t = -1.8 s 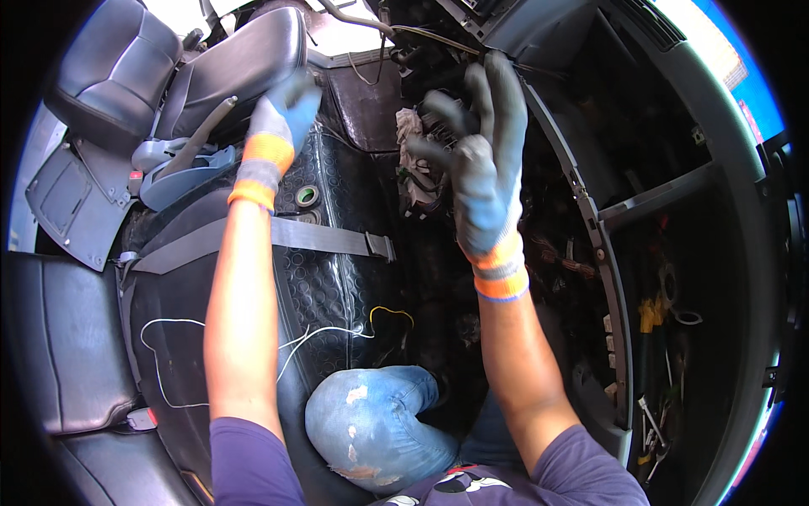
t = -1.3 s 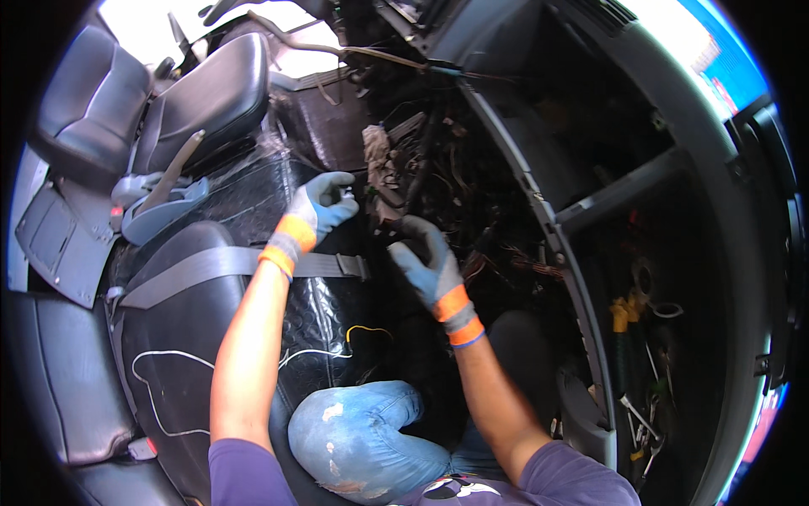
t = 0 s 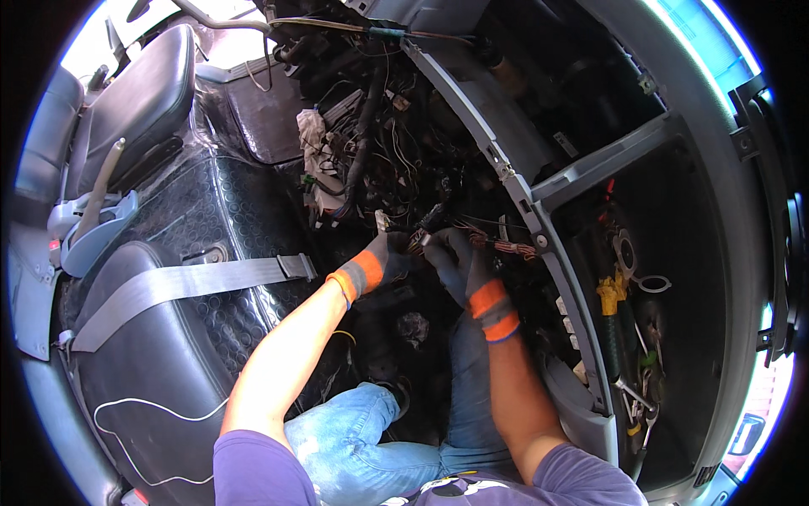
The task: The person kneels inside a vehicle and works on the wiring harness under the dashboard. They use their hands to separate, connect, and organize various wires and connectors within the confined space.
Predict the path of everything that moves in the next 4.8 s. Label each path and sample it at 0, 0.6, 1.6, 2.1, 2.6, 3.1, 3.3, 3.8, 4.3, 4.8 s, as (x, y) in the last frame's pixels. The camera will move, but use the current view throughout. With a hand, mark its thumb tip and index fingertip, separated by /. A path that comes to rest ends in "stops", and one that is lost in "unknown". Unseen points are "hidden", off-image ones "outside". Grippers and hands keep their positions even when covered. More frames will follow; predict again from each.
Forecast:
black electrical tape roll: (429, 240) (431, 241) hidden hidden hidden (439, 281) (438, 262) (431, 234) hidden hidden
wire harness with black fuse block: (416, 242) (415, 264) (415, 249) (406, 263) (415, 265) (413, 247) (418, 246) (415, 262) (417, 262) (408, 255)
left hand: (423, 264)/(428, 252) (419, 236)/(428, 243) (410, 226)/(412, 233) (414, 238)/(428, 233) (409, 248)/(429, 252) (420, 267)/(427, 255) (421, 270)/(428, 257) (411, 242)/(428, 241) (428, 242)/(434, 247) (418, 240)/(418, 250)
right hand: (432, 251)/(434, 245) (420, 248)/(430, 240) (433, 262)/(440, 257) (431, 249)/(417, 244) (417, 250)/(417, 242) (450, 279)/(440, 276) (445, 262)/(439, 264) (422, 234)/(441, 238) (423, 239)/(445, 245) (434, 267)/(443, 263)

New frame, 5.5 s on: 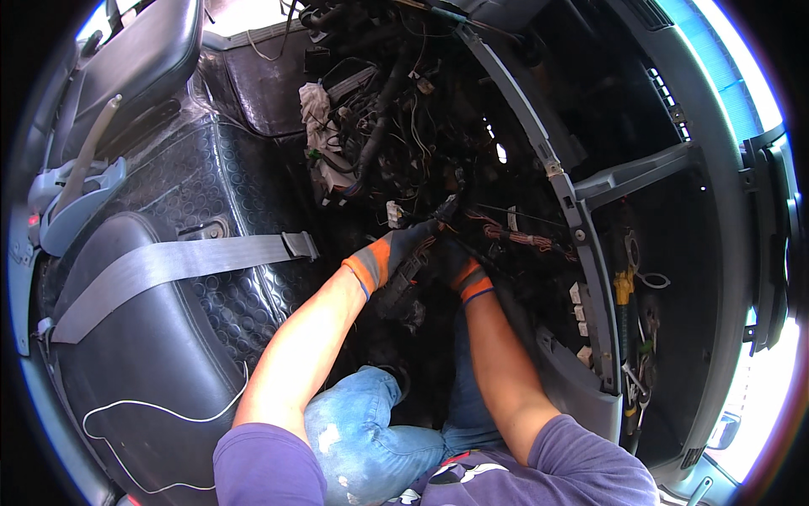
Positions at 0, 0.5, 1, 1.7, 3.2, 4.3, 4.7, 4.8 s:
black electrical tape roll: hidden hidden (405, 183) (401, 190) (429, 203) hidden hidden hidden
wire harness with black fuse block: (417, 259) (418, 258) (437, 254) (449, 256) (449, 254) (412, 248) (415, 245) (415, 238)
left hand: (435, 224)/(439, 242) (426, 228)/(434, 235) (428, 227)/(436, 226) (438, 218)/(444, 211) (446, 224)/(450, 220) (405, 247)/(416, 235) (409, 235)/(413, 218) (406, 233)/(410, 215)
right hand: (426, 239)/(419, 226) (429, 253)/(429, 243) (403, 209)/(408, 189) (416, 200)/(399, 190) (428, 224)/(427, 192) (423, 230)/(417, 221) (433, 247)/(418, 234) (416, 250)/(406, 240)

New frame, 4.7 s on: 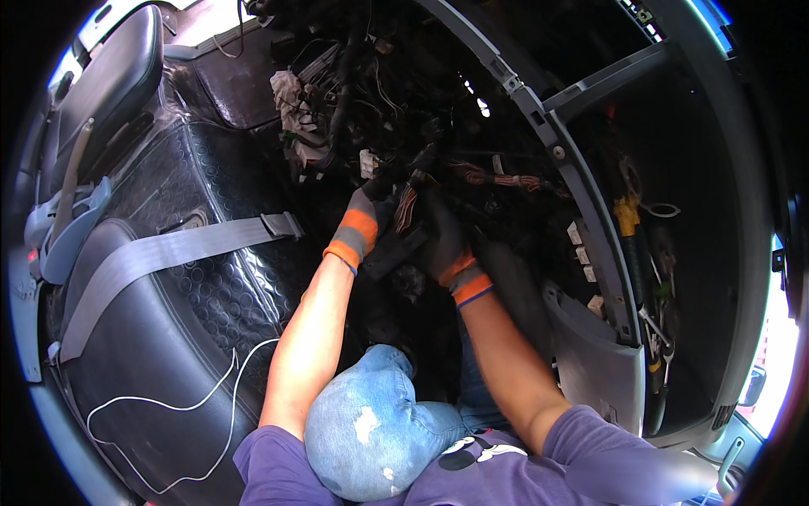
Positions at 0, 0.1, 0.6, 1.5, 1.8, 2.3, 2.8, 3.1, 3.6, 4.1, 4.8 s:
black electrical tape roll: hidden hidden (370, 189) (421, 195) (429, 204) hidden hidden hidden (427, 214) (429, 209) hidden
left hand: (398, 198)/(401, 180) (394, 196)/(397, 177) (373, 201)/(371, 183) (415, 222)/(418, 222) (394, 218)/(400, 223) (405, 204)/(410, 191) (384, 203)/(383, 189) (399, 210)/(398, 196) (412, 225)/(416, 227) (404, 239)/(411, 230) (392, 222)/(398, 207)
right hand: (423, 206)/(406, 195) (403, 210)/(393, 203) (394, 217)/(397, 212) (422, 201)/(425, 197) (429, 211)/(434, 202) (407, 215)/(403, 201) (401, 228)/(407, 211) (405, 216)/(426, 190) (428, 212)/(429, 198) (429, 217)/(429, 202) (415, 234)/(400, 225)

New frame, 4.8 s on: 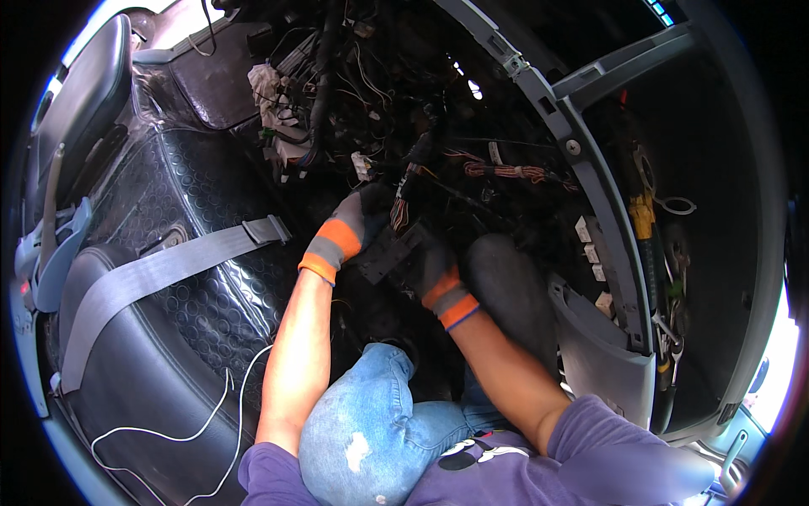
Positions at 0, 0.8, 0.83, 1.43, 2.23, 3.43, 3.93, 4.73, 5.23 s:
black electrical tape roll: hidden hidden hidden (415, 192) (374, 194) (374, 189) (426, 201) (432, 187) (416, 171)
wire harness with black fuse block: (401, 213) (419, 186) (418, 186) (391, 205) (394, 211) (398, 209) stops
left hand: (393, 215)/(400, 198) (417, 214)/(410, 197) (418, 212)/(412, 194) (384, 242)/(386, 210) (381, 199)/(386, 191) (400, 217)/(394, 210) (388, 216)/(391, 210) (393, 203)/(393, 189) (360, 173)/(373, 164)
right hand: (417, 227)/(402, 217) (413, 228)/(425, 196) (415, 226)/(421, 197) (420, 194)/(418, 201) (413, 220)/(412, 208) (371, 192)/(375, 169) (420, 217)/(424, 201) (426, 200)/(425, 191) (371, 181)/(370, 170)

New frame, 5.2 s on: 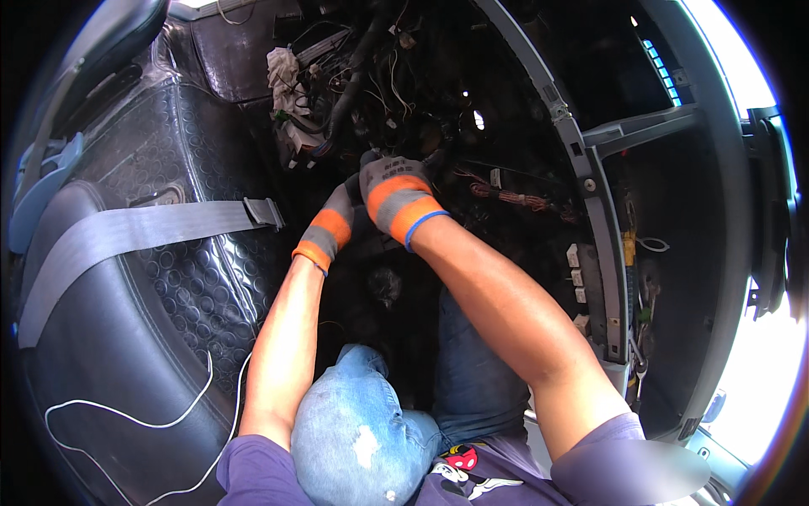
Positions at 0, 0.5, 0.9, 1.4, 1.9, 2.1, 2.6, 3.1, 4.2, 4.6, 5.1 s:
black electrical tape roll: (420, 184) (408, 164) (441, 180) (430, 199) (420, 202) (418, 204) (396, 192) (372, 180) (438, 198) (434, 191) (434, 191)
wire harness with black fuse block: (392, 212) (392, 207) (407, 189) (406, 191) (401, 188) (400, 187) (393, 203) (398, 205) (421, 186) (408, 190) (399, 177)
left hand: (363, 176)/(376, 171) (395, 206)/(397, 183) (410, 194)/(405, 188) (413, 185)/(391, 194) (405, 187)/(385, 191) (400, 187)/(384, 191) (394, 183)/(395, 182) (380, 186)/(375, 175) (419, 190)/(418, 168) (406, 192)/(409, 187) (415, 171)/(397, 172)
right hand: (377, 186)/(376, 175) (407, 161)/(412, 136) (435, 189)/(445, 174) (424, 214)/(432, 203) (413, 209)/(419, 195) (414, 211)/(416, 200) (406, 188)/(385, 178) (402, 194)/(388, 190) (428, 211)/(441, 197) (426, 198)/(432, 191) (431, 198)/(432, 197)

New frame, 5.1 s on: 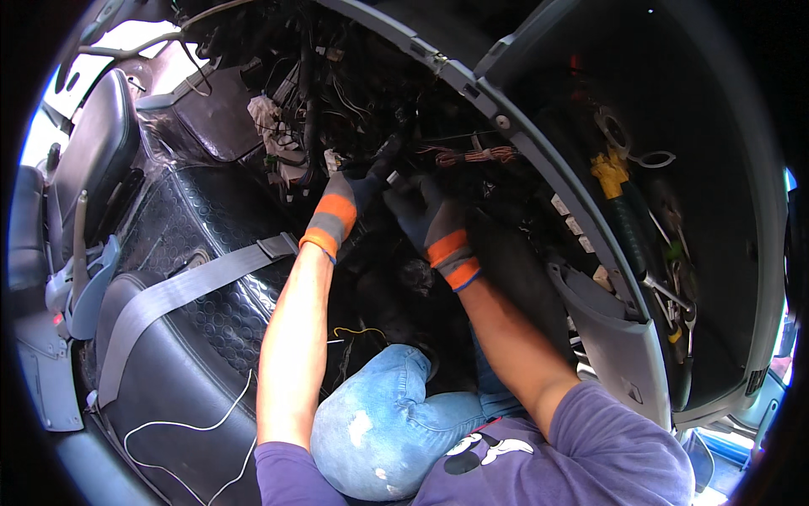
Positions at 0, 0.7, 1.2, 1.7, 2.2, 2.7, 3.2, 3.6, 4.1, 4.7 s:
black electrical tape roll: (401, 182) hidden hidden hidden hidden hidden hidden (386, 176) (405, 164) (389, 190)
wire harness with black fuse block: (377, 177) (355, 192) (360, 210) (365, 210) (372, 209) (375, 196) (376, 199) (378, 199) (381, 185) (362, 194)
left hand: (387, 167)/(376, 172) (355, 168)/(361, 171) (362, 187)/(364, 178) (362, 187)/(353, 178) (349, 193)/(344, 176) (368, 181)/(362, 159) (381, 185)/(379, 182) (382, 180)/(385, 173) (391, 167)/(399, 172) (356, 155)/(374, 162)
right hand: (397, 190)/(403, 187) (373, 203)/(371, 194) (371, 196)/(367, 184) (369, 182)/(360, 183) (370, 187)/(371, 186) (368, 193)/(372, 184) (373, 203)/(384, 198) (392, 183)/(386, 165) (409, 165)/(413, 152) (396, 192)/(398, 192)

